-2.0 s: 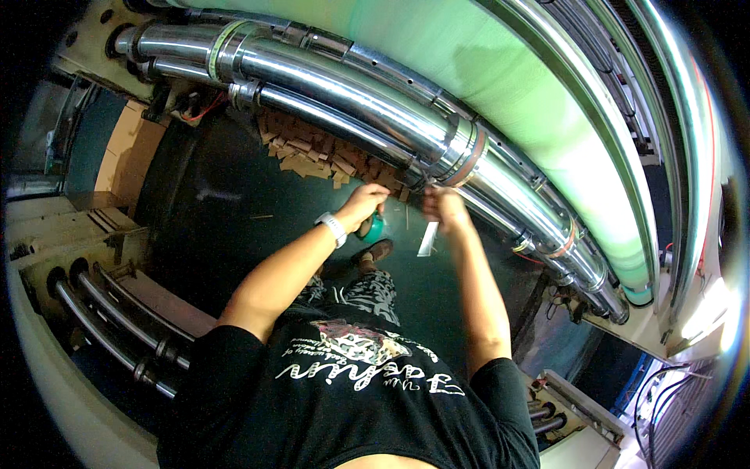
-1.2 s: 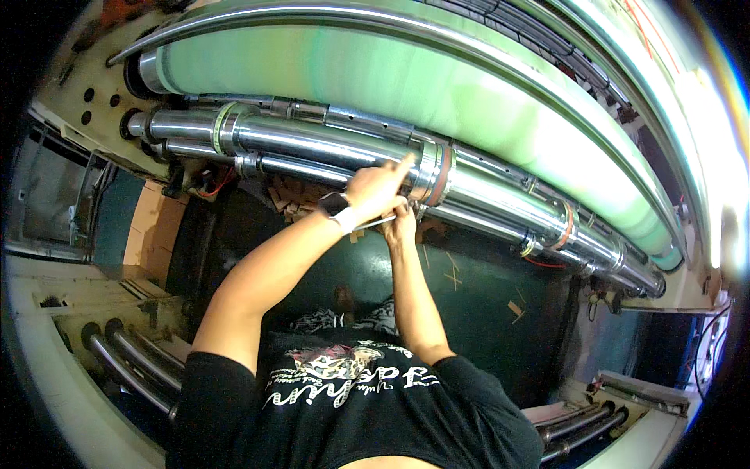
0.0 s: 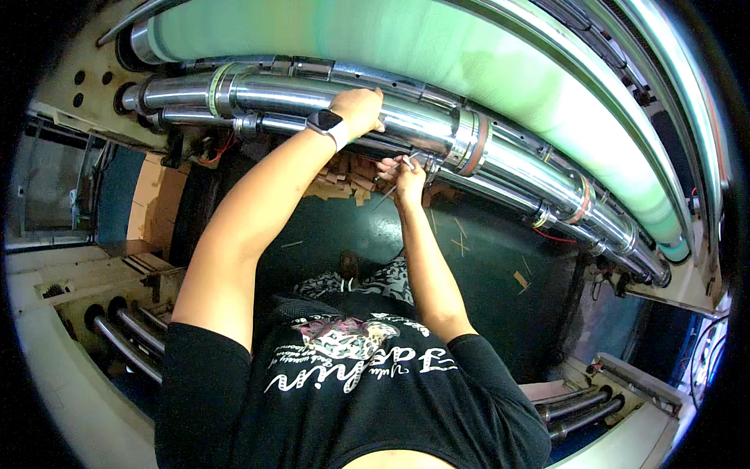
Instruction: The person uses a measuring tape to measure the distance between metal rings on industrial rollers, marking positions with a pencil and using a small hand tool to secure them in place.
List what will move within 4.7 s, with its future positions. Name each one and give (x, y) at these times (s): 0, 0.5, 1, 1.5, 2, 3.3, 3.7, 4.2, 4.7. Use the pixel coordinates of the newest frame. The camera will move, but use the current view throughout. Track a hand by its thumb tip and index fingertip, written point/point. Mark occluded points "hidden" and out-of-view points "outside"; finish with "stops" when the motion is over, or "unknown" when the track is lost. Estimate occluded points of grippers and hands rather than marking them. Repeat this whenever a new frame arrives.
green tape measure: hidden hidden hidden hidden hidden (336, 223) (399, 213) (401, 212) (395, 224)
metal hex key wrench: (395, 185) (374, 164) (374, 160) (372, 154) (376, 159) (427, 192) (427, 193) (429, 192) (426, 203)
left hand: (379, 127)/(373, 95) (381, 129)/(376, 94) (381, 128)/(376, 95) (380, 128)/(375, 95) (380, 129)/(376, 94) (373, 202)/(373, 184) (421, 184)/(412, 175) (419, 185)/(418, 176) (421, 199)/(405, 176)
right hand: (405, 156)/(397, 158) (401, 141)/(401, 134) (398, 140)/(399, 133) (400, 133)/(398, 128) (400, 143)/(398, 135) (428, 195)/(432, 198) (427, 193)/(430, 194) (429, 191)/(430, 194) (426, 207)/(429, 211)

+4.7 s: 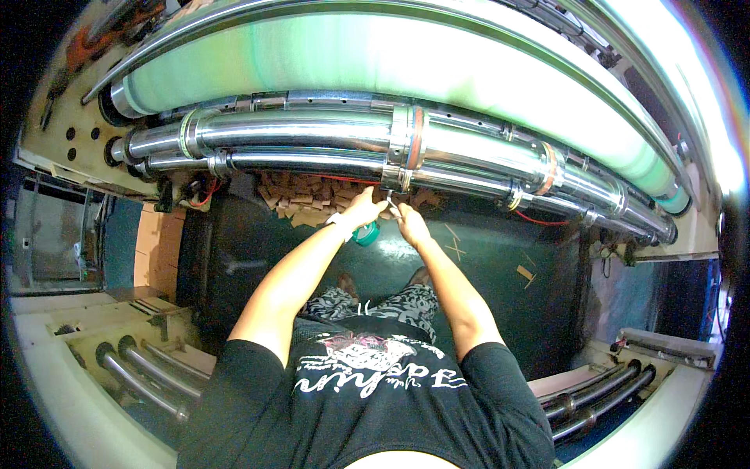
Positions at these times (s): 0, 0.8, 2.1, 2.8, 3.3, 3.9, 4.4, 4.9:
green tape measure: (367, 233) (324, 229) (341, 194) (337, 194) stops
metal hex key wrench: (394, 208) (496, 244) (385, 218) (376, 209) (379, 207) (376, 208) (387, 220) (472, 221)
left hand: (386, 204)/(369, 186) (360, 218)/(357, 222) (360, 171)/(356, 170) (355, 172)/(355, 169) stops
right hand: (394, 210)/(399, 215) (504, 219)/(504, 219) (414, 193)/(392, 192) (406, 186)/(384, 187) (409, 186)/(389, 184) (408, 188)/(387, 184) (418, 192)/(398, 196) (491, 206)/(474, 203)

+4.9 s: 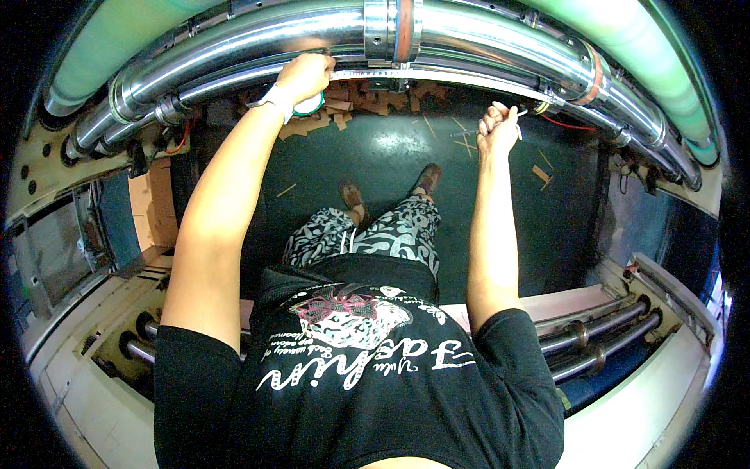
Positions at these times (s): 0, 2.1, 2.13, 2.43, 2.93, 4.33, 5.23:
green tape measure: (308, 103) hidden hidden hidden hidden (264, 248) (246, 259)
metal hex key wrench: (492, 125) (497, 142) (481, 147) (382, 130) hidden (422, 95) (366, 115)
left hand: (331, 71)/(328, 69) (397, 72)/(374, 76) (397, 72)/(373, 76) (396, 73)/(378, 74) (393, 73)/(375, 76) (274, 207)/(268, 216) (248, 217)/(242, 222)
right hand: (516, 109)/(495, 104) (519, 117)/(507, 122) (506, 118)/(492, 123) (412, 89)/(388, 92) (399, 81)/(375, 81) (425, 97)/(435, 98) (369, 96)/(362, 107)

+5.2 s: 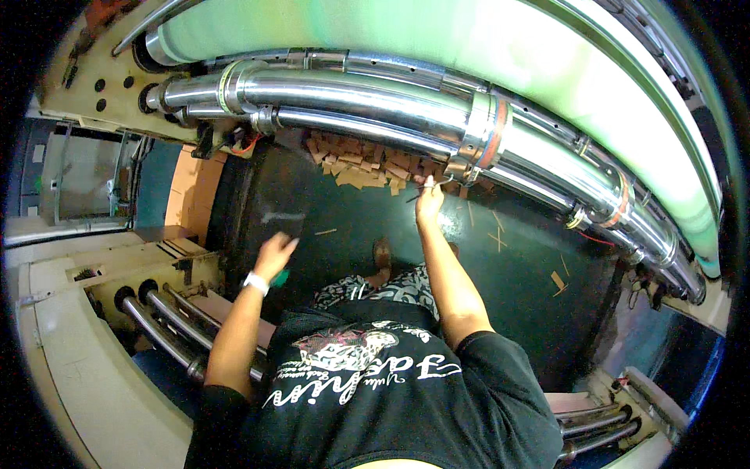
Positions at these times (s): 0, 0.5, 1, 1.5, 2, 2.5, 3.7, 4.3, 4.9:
green tape measure: (280, 277) hidden hidden hidden hidden hidden hidden (298, 157) (386, 156)
metal hex key wrench: (423, 192) (478, 243) (505, 155) (493, 106) (496, 100) (496, 103) (502, 146) (412, 137) (426, 158)
left hand: (296, 242)/(288, 244) (467, 153)/(484, 91) (464, 149)/(478, 90) (468, 152)/(480, 102) (470, 146)/(486, 96) (471, 147)/(482, 95) (474, 152)/(483, 100) (345, 126)/(342, 97) (421, 110)/(424, 113)
right hand: (430, 176)/(422, 184) (471, 240)/(464, 246) (505, 158)/(508, 143) (499, 116)/(502, 102) (500, 103)/(504, 103) (496, 103)/(503, 105) (509, 148)/(513, 149) (450, 113)/(422, 109) (451, 114)/(425, 124)

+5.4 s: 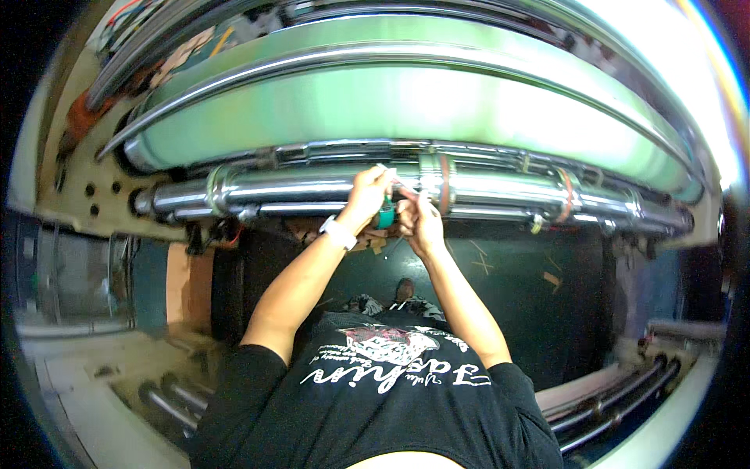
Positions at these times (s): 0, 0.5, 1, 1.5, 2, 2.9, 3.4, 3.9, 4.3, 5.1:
green tape measure: (384, 216) (292, 282) (219, 291) (207, 296) (201, 295) (203, 294) (207, 300) (201, 306) (200, 306) (234, 253)
metal hex key wrench: (405, 229) (361, 234) (267, 241) (253, 242) (242, 239) (242, 227) (234, 224) (229, 225) (227, 223) (262, 215)
left hand: (392, 171)/(396, 182) (318, 256)/(312, 264) (232, 267)/(230, 275) (218, 273)/(217, 280) (217, 274)/(214, 280) (220, 275)/(216, 278) (223, 281)/(222, 282) (214, 287)/(213, 289) (216, 287)/(214, 288) (242, 223)/(241, 222)
right hand: (425, 192)/(401, 195) (355, 234)/(355, 238) (264, 219)/(262, 225) (255, 213)/(252, 220) (249, 211)/(245, 221) (256, 205)/(250, 208) (253, 206)/(243, 209) (247, 210)/(239, 208) (237, 211)/(237, 209) (261, 210)/(266, 217)

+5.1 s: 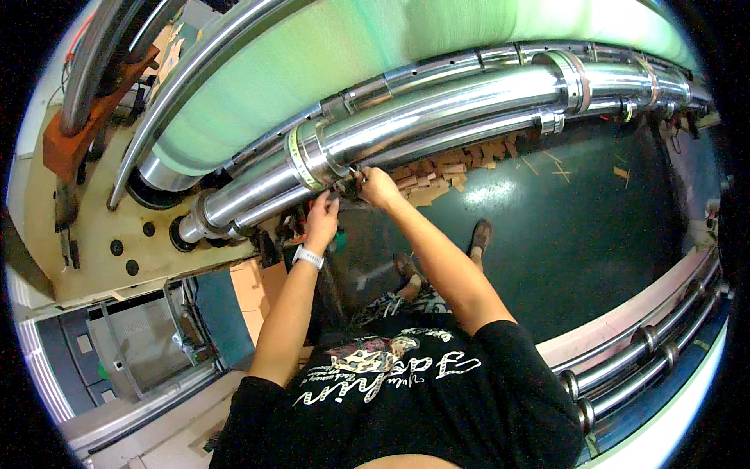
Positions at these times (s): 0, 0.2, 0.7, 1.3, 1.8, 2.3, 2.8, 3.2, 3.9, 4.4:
green tape measure: (337, 239) (345, 223) (371, 224) (360, 234) (368, 213) (368, 213) (341, 219) (349, 257) (328, 252) (345, 221)
metal hex key wrench: (359, 179) (365, 185) (400, 187) (421, 167) (404, 160) (422, 172) (369, 137) (387, 189) (546, 183) (585, 131)
small steel shaft collar: (347, 184) (352, 183) (374, 174) stops
left hand: (336, 199)/(331, 199) (336, 188)/(334, 191) (367, 191)/(360, 181) (357, 193)/(364, 192) (358, 177)/(363, 179) (357, 179)/(362, 180) (330, 172)/(329, 174) (360, 216)/(365, 208) (349, 232)/(349, 231) (355, 192)/(352, 190)
right hand: (356, 174)/(363, 181) (362, 184)/(369, 186) (402, 190)/(407, 187) (396, 189)/(395, 185) (384, 175)/(383, 173) (387, 180)/(383, 178) (362, 142)/(370, 136) (377, 205)/(387, 193) (541, 154)/(544, 161) (574, 122)/(575, 126)

